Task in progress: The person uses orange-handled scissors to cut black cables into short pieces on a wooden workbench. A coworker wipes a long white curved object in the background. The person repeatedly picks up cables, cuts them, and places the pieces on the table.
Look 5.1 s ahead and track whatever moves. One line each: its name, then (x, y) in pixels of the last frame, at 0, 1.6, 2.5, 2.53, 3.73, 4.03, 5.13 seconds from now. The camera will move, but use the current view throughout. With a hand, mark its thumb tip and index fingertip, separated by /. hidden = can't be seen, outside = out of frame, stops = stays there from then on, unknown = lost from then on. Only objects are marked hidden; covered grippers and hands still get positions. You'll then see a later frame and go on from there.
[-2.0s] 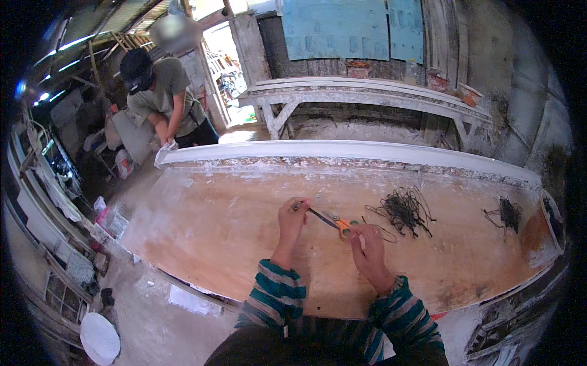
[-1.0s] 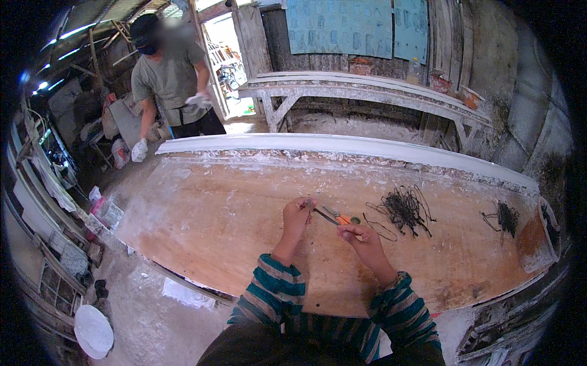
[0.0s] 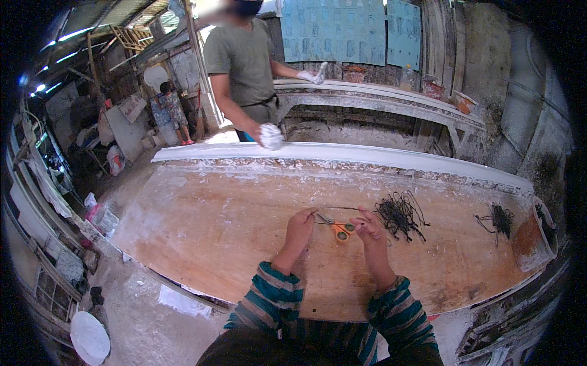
black cable strip: (338, 210) (352, 211) (326, 221) (325, 220) (336, 209) (330, 219) (346, 232)
left hand: (312, 216)/(316, 209) (345, 233)/(349, 238) (344, 229)/(346, 231) stops
right hand: (357, 224)/(351, 221) (375, 218)/(382, 204) (357, 233)/(357, 226) (355, 233)/(356, 226) (353, 230)/(349, 227) (354, 231)/(349, 230) (350, 236)/(349, 233)

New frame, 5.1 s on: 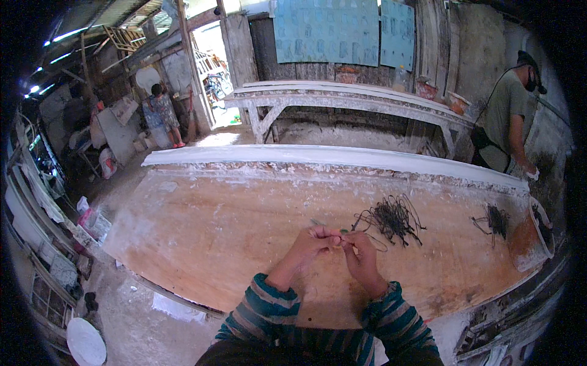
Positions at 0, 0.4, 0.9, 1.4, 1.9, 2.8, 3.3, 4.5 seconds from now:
black cable strip: (340, 238) (343, 234) (340, 237) (343, 235) (341, 234) (343, 235) (342, 238) (345, 253)
left hand: (338, 238)/(340, 235) (340, 241)/(340, 230) (341, 238)/(333, 218) (336, 239)/(334, 219) (336, 236)/(331, 218) (338, 238)/(341, 231) (339, 240)/(342, 234) (334, 244)/(338, 244)

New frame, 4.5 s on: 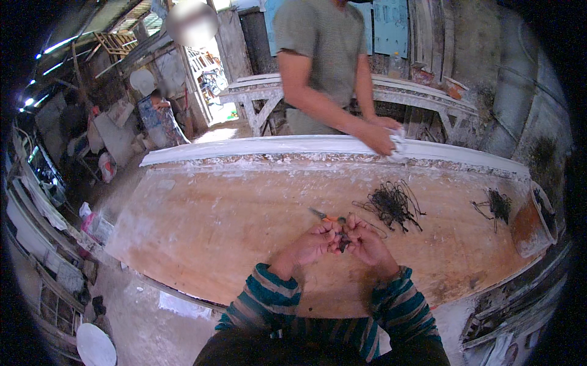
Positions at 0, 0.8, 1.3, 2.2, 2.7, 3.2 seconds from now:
black cable strip: (343, 241) (349, 222) (346, 228) (342, 226) (348, 223) (346, 221)
left hand: (332, 232)/(336, 233) (335, 220)/(338, 225) stops
right hand: (349, 233)/(351, 226) (342, 227)/(342, 223) (338, 234)/(339, 227) stops

